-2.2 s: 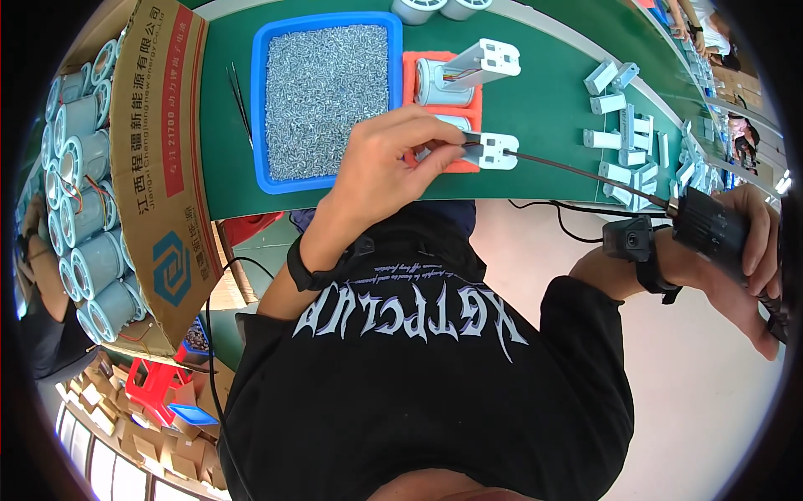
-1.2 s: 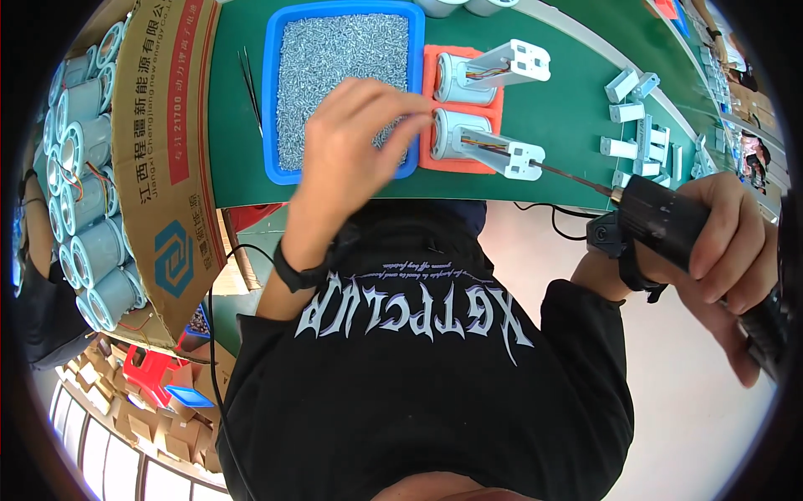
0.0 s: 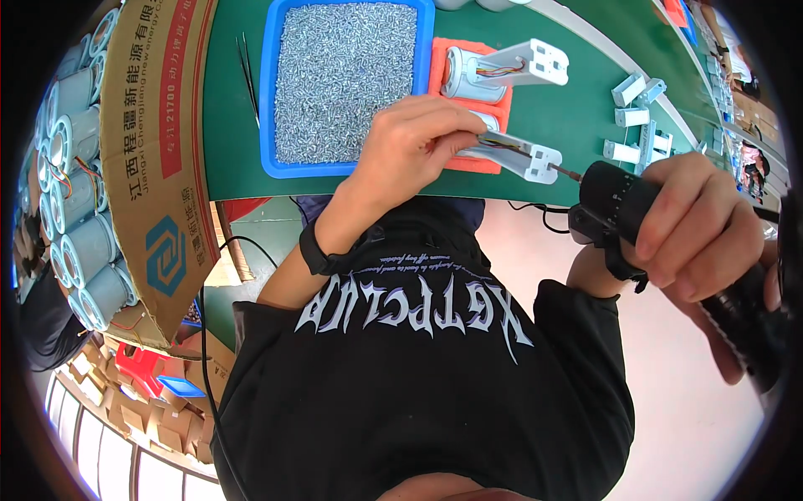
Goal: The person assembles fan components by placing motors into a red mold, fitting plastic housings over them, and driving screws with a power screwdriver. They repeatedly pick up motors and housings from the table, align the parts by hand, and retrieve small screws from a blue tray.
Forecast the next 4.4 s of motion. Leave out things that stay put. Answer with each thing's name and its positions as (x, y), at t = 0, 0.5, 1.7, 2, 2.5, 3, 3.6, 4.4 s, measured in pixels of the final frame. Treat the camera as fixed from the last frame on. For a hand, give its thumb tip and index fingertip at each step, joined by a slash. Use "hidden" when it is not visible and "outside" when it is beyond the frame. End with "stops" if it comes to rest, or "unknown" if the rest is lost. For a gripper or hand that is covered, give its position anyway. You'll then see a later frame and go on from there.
black power screwdriver: (678, 244) (703, 236) (683, 245) (680, 243) (678, 226) (701, 235) (703, 245) (696, 259)
left hand: (464, 133)/(476, 123) (466, 141)/(472, 139) (382, 125)/(385, 123) (390, 123)/(390, 126) (410, 112)/(417, 106) (446, 127)/(450, 118) (456, 146)/(466, 140) (470, 154)/(477, 139)
right hand: (672, 338)/(673, 303) (735, 371)/(739, 301) (691, 408)/(713, 325) (689, 419)/(747, 369) (709, 389)/(765, 329) (743, 373)/(743, 311) (745, 368)/(744, 312) (728, 388)/(742, 343)

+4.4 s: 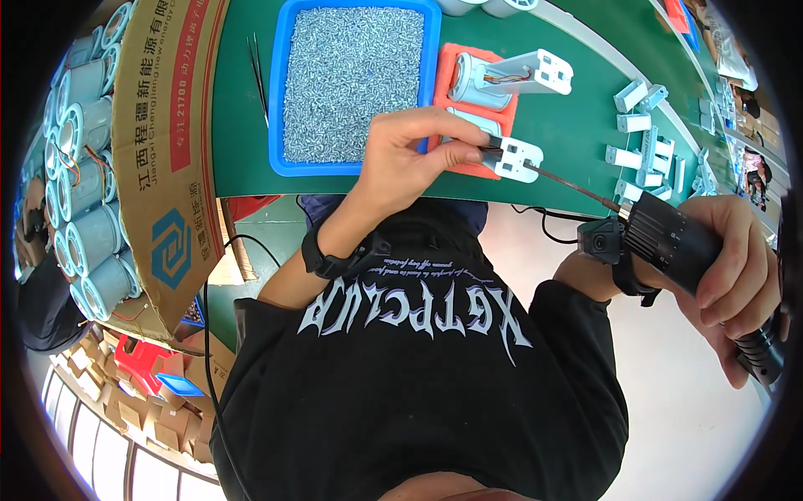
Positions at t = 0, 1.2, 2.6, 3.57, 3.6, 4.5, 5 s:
black power screwdriver: (696, 257) (667, 281) (732, 218) (711, 218) (712, 219) (745, 213) (745, 201)
left hand: (474, 155)/(481, 140) (462, 135)/(463, 124) (493, 89)/(507, 78) (401, 105)/(410, 93) (392, 110)/(400, 99) (460, 73)/(468, 67) (479, 77)/(486, 68)
right hand: (730, 385)/(744, 339) (688, 395)/(732, 372) unknown

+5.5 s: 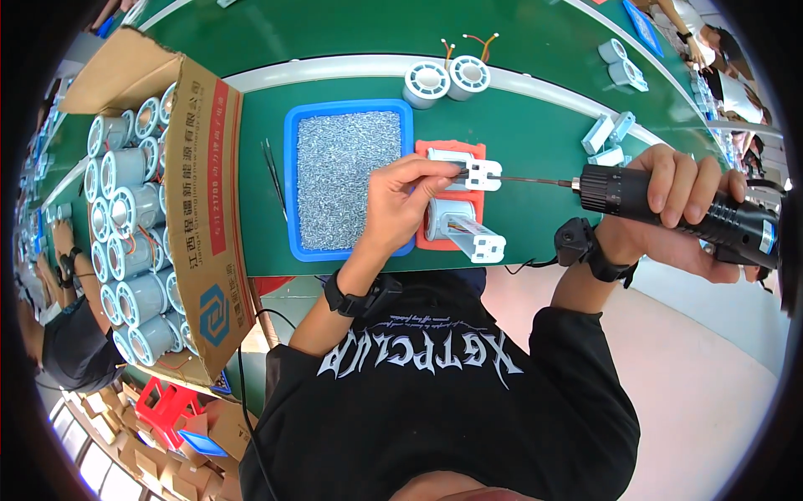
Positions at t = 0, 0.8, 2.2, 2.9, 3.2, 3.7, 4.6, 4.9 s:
black power screwdriver: (684, 207) (645, 223) (636, 186) (665, 187) (666, 192) (638, 212) (633, 192) (559, 168)
left hand: (446, 182)/(455, 170) (379, 202)/(382, 194) (443, 164)/(445, 155) (444, 180)/(448, 172) (453, 183)/(457, 172) (451, 194)/(457, 157) (450, 192)/(457, 159) (446, 195)/(442, 159)
right hand: (734, 292)/(746, 193) (681, 364)/(722, 224) (695, 322)/(703, 160) (738, 285)/(740, 183) (756, 274)/(765, 200) (692, 335)/(707, 205) (704, 322)/(706, 194) unknown

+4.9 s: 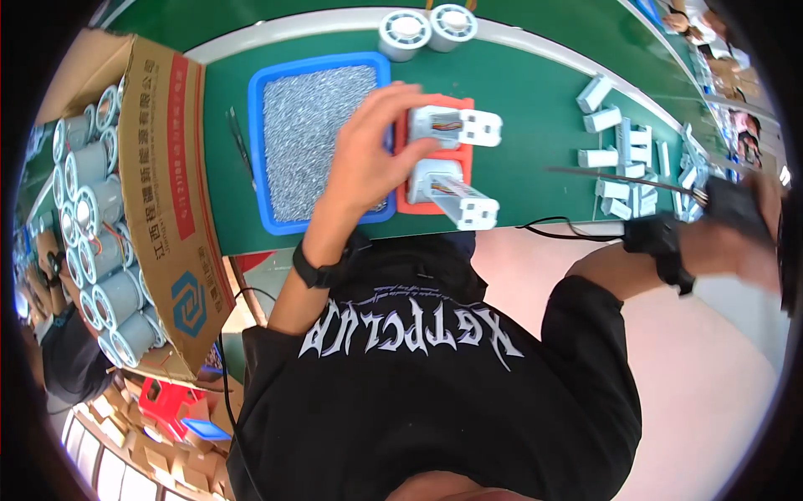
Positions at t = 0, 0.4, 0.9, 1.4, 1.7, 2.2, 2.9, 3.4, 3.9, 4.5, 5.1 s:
black power screwdriver: (566, 125) (490, 108) (508, 118) (521, 108) (522, 106) (522, 102) (513, 112) stops
assembled fan motor with housing: (449, 192) (447, 156) outside outside outside outside hidden hidden hidden hidden hidden
assembled fan motor with housing: (452, 127) (457, 115) outside outside outside outside hidden hidden hidden hidden hidden
round fan motor with wires: (403, 35) (403, 35) (403, 35) (403, 35) (403, 35) (403, 35) (438, 153) (432, 175) stops
round fan motor with wires: (452, 28) (452, 28) (452, 28) (452, 28) (452, 28) (452, 28) (470, 22) (433, 121) (439, 126) (449, 125) (449, 125)
light blue plastic housing: (595, 93) (595, 93) (595, 93) (595, 93) (595, 93) (595, 93) (595, 93) (595, 93) (595, 93) (593, 77) (574, 54)
left hand: (431, 152)/(426, 111) (444, 182)/(447, 142) outside outside outside outside (428, 179)/(437, 121) (423, 201)/(430, 153) (425, 202)/(428, 157) (398, 168)/(403, 132) (445, 132)/(457, 120)

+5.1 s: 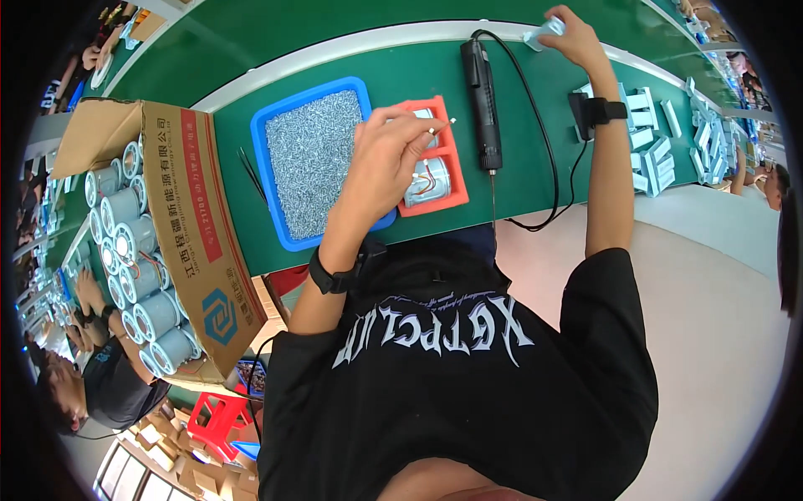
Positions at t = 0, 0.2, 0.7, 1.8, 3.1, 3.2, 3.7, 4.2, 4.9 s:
round fan motor with wires: (420, 129) (420, 129) (420, 129) (403, 135) (402, 136) (402, 135) (399, 133) (402, 137) (410, 134)
light blue plastic housing: (543, 34) (526, 29) (469, 102) (435, 129) (427, 136) (423, 135) (416, 134) (413, 156) (415, 116)
left hand: (424, 139)/(435, 126) (424, 137)/(433, 128) (410, 135)/(419, 131) (407, 157)/(398, 122) (406, 161)/(395, 118) (408, 158)/(397, 118) (413, 151)/(400, 117) (403, 151)/(396, 118) (413, 147)/(394, 120)
right hand: (537, 41)/(548, 28) (511, 40)/(525, 27) (454, 126)/(453, 76) (423, 152)/(414, 124) (428, 150)/(419, 122) (429, 149)/(420, 121) (435, 146)/(419, 119) (428, 153)/(414, 126) (572, 81)/(587, 72)

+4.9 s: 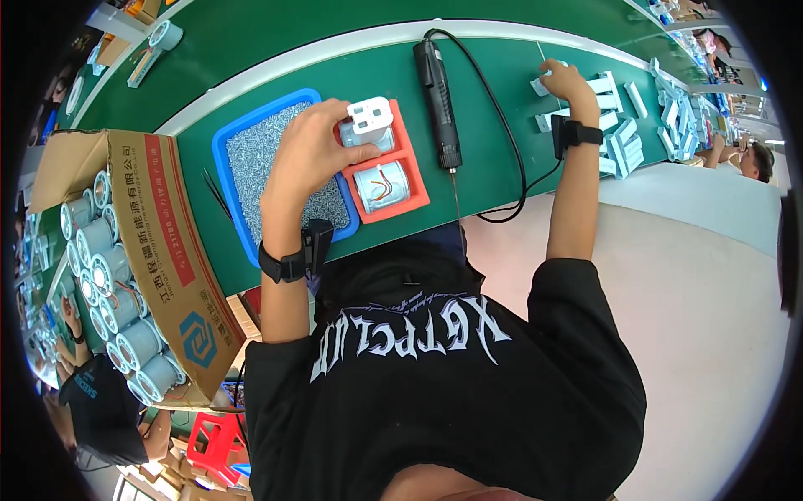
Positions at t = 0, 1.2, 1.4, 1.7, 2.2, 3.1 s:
light blue plastic housing: (547, 83) (454, 166) (455, 174) (440, 197) (409, 213) (400, 185)
left hand: (371, 151)/(351, 126) (397, 196)/(408, 190) (397, 199)/(404, 194) (398, 206)/(404, 195) (379, 201)/(370, 167) (395, 203)/(380, 167)
right hand: (532, 69)/(547, 59) (475, 192)/(475, 126) (470, 199)/(470, 136) (440, 223)/(446, 159) (406, 211)/(392, 188) (406, 191)/(388, 169)

